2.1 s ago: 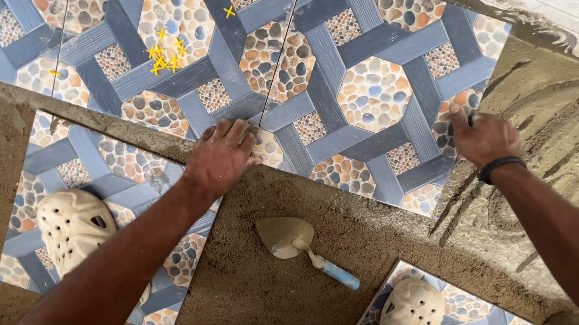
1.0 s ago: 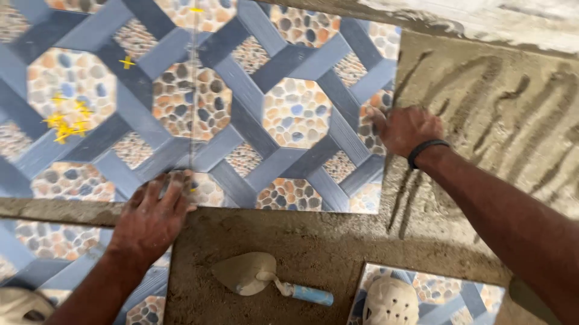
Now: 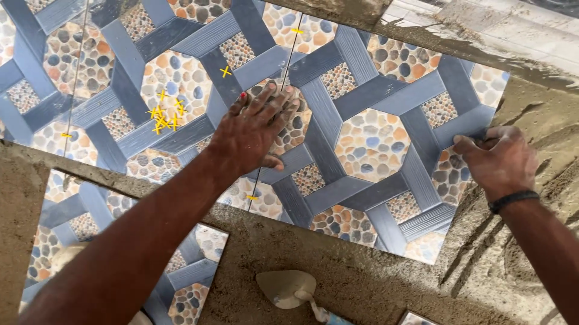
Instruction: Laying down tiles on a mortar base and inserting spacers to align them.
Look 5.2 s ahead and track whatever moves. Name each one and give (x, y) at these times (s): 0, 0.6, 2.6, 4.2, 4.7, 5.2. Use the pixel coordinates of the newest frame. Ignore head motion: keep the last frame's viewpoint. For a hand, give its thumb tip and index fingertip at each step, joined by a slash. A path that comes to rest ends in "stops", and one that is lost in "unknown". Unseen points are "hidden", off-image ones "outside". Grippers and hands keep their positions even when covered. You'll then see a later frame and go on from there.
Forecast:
blue pebble-pattern tile: (372, 144) (318, 169) stops
left hand: (284, 171)/(294, 103) (265, 172)/(286, 104) outside unknown
right hand: (462, 142)/(476, 144) (367, 149)/(387, 101) outside (351, 310)/(360, 301) (405, 228)/(401, 161) (480, 220)/(450, 226)

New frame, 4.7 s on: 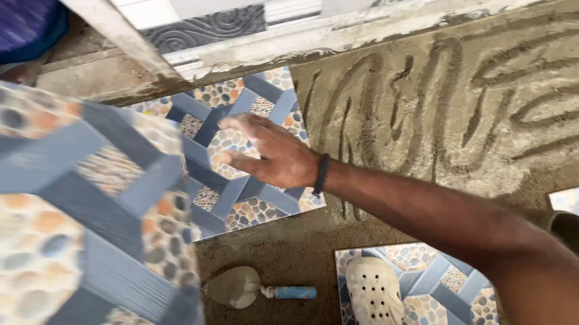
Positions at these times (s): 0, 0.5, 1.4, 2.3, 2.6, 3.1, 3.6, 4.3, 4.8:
blue pebble-pattern tile: hidden (298, 191) (366, 147) (365, 142) (362, 142) (361, 140) (355, 145) (358, 146) (354, 143)
right hand: (226, 159)/(229, 136) (356, 147)/(354, 166) (441, 137)/(444, 148) (439, 131)/(441, 143) (436, 130)/(437, 144) (434, 126)/(439, 145) (422, 137)/(440, 154) (420, 137)/(442, 157) (417, 132)/(444, 152)

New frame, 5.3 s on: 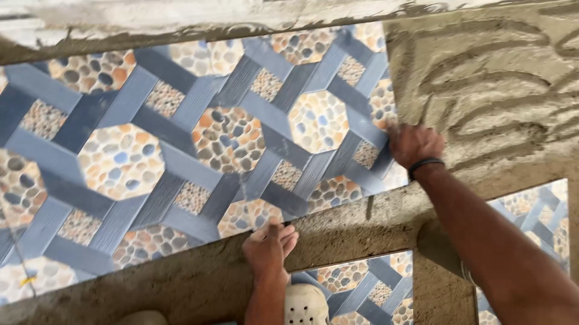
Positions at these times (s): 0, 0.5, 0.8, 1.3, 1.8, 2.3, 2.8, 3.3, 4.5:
blue pebble-pattern tile: (318, 121) (324, 123) (328, 122) (334, 122) (335, 123) (339, 121) (350, 121) (354, 125) (354, 98)
left hand: (275, 222)/(281, 222) (264, 225)/(270, 230) (267, 227)/(274, 230) (269, 227)/(276, 229) (269, 225)/(276, 226) (271, 223)/(279, 225) (282, 218)/(289, 222) (282, 219)/(290, 224) outside
right hand: (390, 126)/(406, 146) (393, 119)/(404, 130) (392, 118)/(404, 131) (403, 114)/(411, 133) (399, 116)/(413, 131) (404, 118)/(415, 132) (417, 120)/(427, 137) (439, 123)/(450, 139) (424, 103)/(423, 108)

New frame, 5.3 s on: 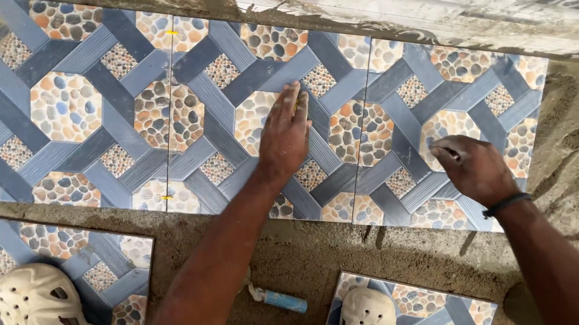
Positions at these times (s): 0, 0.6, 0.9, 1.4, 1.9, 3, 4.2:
blue pebble-pattern tile: (450, 140) (450, 140) (450, 140) (450, 140) (450, 140) (457, 116) (429, 128)
bunch of yellow cross spacers: (282, 113) (306, 103) (300, 107) stops
yellow cross spacer: hidden hidden hidden (296, 108) (340, 155) hidden (350, 183)
left hand: (306, 119)/(295, 89) (300, 119)/(287, 97) (295, 119)/(286, 99) (295, 112)/(291, 110) (337, 152)/(338, 149) (351, 184)/(363, 169) (357, 161)/(359, 98)
right hand: (434, 149)/(437, 151) (309, 99)/(309, 80) (318, 88)/(317, 86) (376, 49)/(376, 50) (372, 57)/(374, 34) (525, 140)/(543, 140) (487, 135)/(498, 143)

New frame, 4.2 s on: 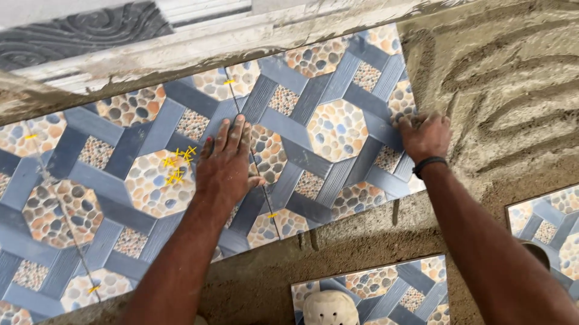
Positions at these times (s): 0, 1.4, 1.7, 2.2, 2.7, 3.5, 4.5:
left hand: (264, 184)/(246, 124) (258, 180)/(245, 120) (247, 196)/(222, 144) (233, 215)/(206, 158) (235, 215)/(213, 159) (243, 213)/(215, 155) (178, 216)/(153, 184)
right hand: (399, 120)/(413, 125) (336, 84)/(356, 52) (336, 85)/(357, 51) (339, 74)/(360, 43) (326, 147)/(330, 127) (571, 205)/(568, 159) outside

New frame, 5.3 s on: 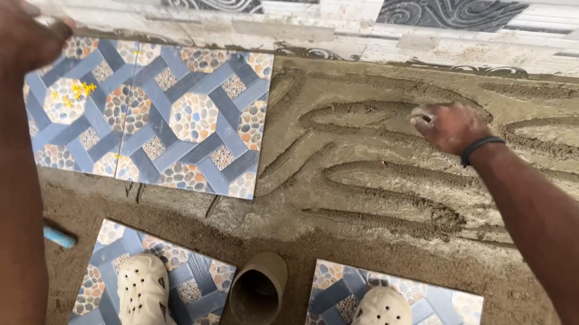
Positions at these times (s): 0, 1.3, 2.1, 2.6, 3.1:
right hand: (415, 122)/(419, 116) (402, 194)/(403, 169) (372, 237)/(393, 231) (391, 320)/(430, 314) outside/(424, 265)

